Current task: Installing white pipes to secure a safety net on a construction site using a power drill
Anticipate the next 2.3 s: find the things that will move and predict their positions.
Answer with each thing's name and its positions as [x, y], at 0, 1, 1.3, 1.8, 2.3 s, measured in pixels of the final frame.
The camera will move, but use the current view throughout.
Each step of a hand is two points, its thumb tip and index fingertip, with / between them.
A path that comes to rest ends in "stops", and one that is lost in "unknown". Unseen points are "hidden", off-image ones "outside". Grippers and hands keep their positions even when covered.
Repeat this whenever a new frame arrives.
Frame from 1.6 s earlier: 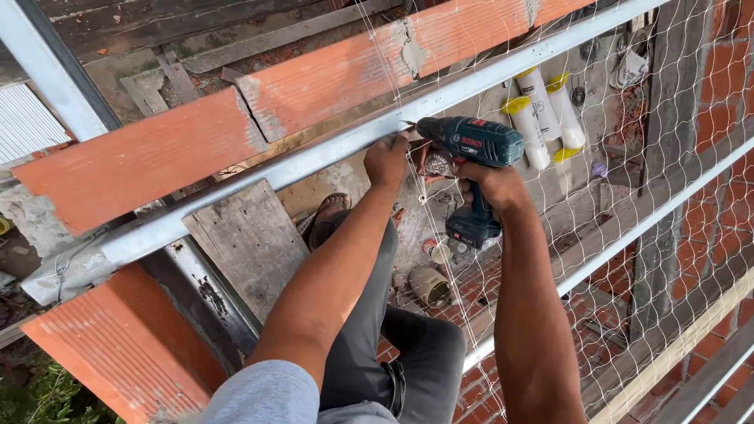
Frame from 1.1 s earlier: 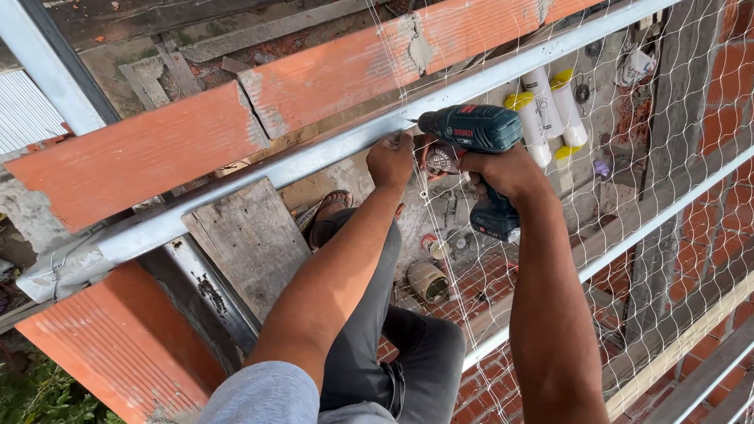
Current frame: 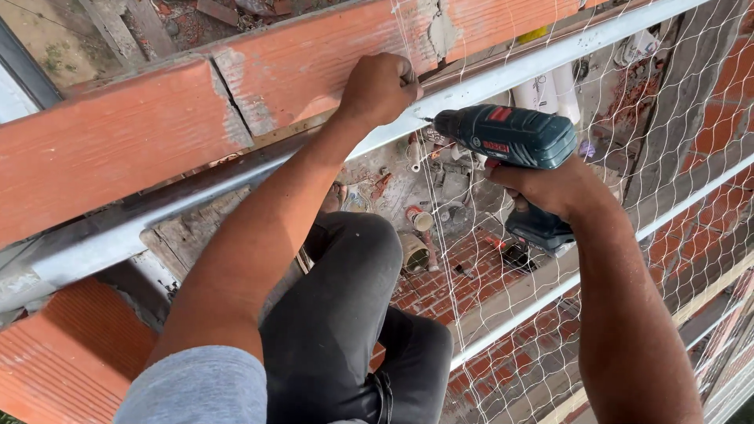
teal Bosch cordless drill: [516, 139] [511, 161] [507, 158] [514, 165] [515, 166]
right hand: [492, 179]/[510, 189] [492, 185]/[487, 171] [489, 183]/[486, 169] [500, 186]/[495, 177] [500, 188]/[500, 181]

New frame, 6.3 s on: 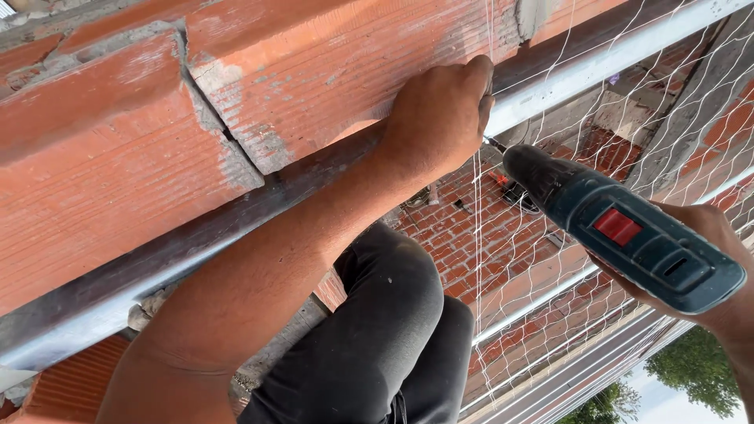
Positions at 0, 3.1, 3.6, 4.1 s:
left hand: [488, 100]/[478, 90] [488, 98]/[482, 75] [472, 91]/[485, 74] [473, 90]/[485, 73]

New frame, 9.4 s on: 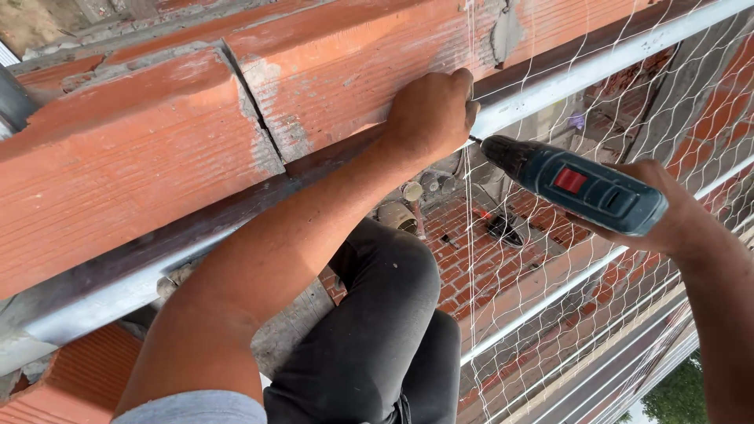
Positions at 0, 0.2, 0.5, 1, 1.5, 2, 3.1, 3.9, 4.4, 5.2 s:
teal Bosch cordless drill: [577, 186] [704, 236] outside outside outside outside outside outside outside outside
left hand: [478, 107]/[461, 100] [485, 109]/[466, 98] [463, 88]/[423, 95] outside outside outside outside outside outside outside
right hand: [591, 223]/[599, 213] [704, 252]/[667, 244] outside outside outside outside outside outside outside outside

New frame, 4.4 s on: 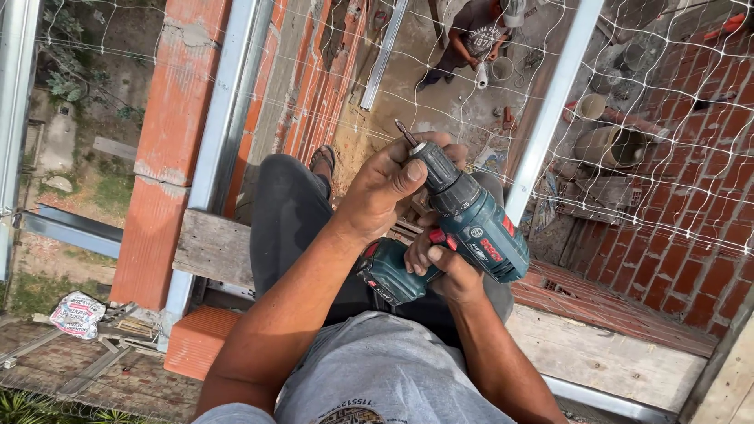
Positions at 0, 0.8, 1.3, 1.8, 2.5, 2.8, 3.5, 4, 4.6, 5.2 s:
teal Bosch cordless drill: [469, 226] [437, 252] [430, 279] [423, 282] [400, 273] [393, 273] [383, 267] [402, 265] [408, 276] [397, 278]
left hand: [424, 174]/[447, 137] [417, 169]/[440, 166] [447, 218]/[452, 214] [423, 219]/[460, 215] [426, 210]/[430, 203] [421, 211]/[422, 206] [408, 226]/[399, 190] [406, 219]/[422, 188] [421, 240]/[430, 202] [424, 245]/[417, 222]
right hand: [433, 254]/[419, 217] [426, 251]/[423, 227] [439, 252]/[432, 243] [454, 259]/[440, 260] [416, 262]/[421, 236] [408, 265]/[413, 231] [408, 263]/[415, 218] [403, 270]/[426, 215] [404, 261]/[411, 233] [398, 258]/[396, 251]

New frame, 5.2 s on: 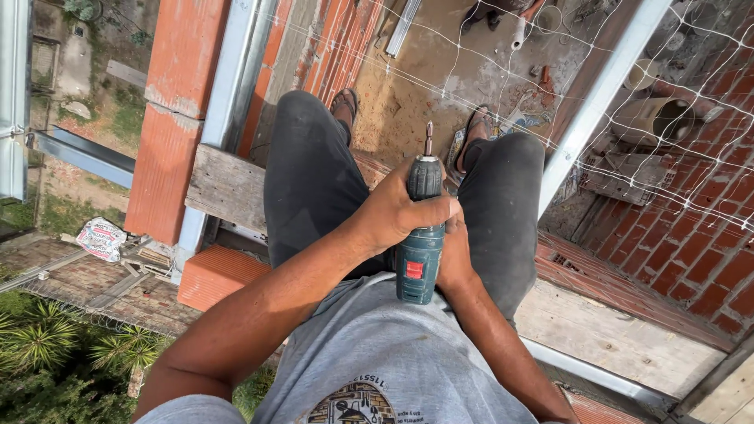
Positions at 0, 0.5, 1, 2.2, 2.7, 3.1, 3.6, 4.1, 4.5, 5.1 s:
teal Bosch cordless drill: [421, 241] [395, 233] [439, 229] [439, 239] [439, 238] [420, 240] stops
left hand: [460, 211]/[453, 184] [426, 177]/[409, 175] [450, 177]/[453, 162] [437, 212]/[451, 170] [440, 211]/[447, 173] [438, 203]/[434, 185] [423, 196]/[434, 170] [428, 216]/[446, 176] [437, 209]/[435, 190] [441, 206]/[429, 192]
right hand: [422, 220]/[421, 212] [396, 231]/[410, 202] [414, 223]/[436, 187] [406, 225]/[429, 183] [402, 229]/[426, 186] [407, 234]/[432, 192] [415, 227]/[416, 219] [413, 230]/[416, 224] [431, 239]/[434, 235] [428, 247]/[433, 245]

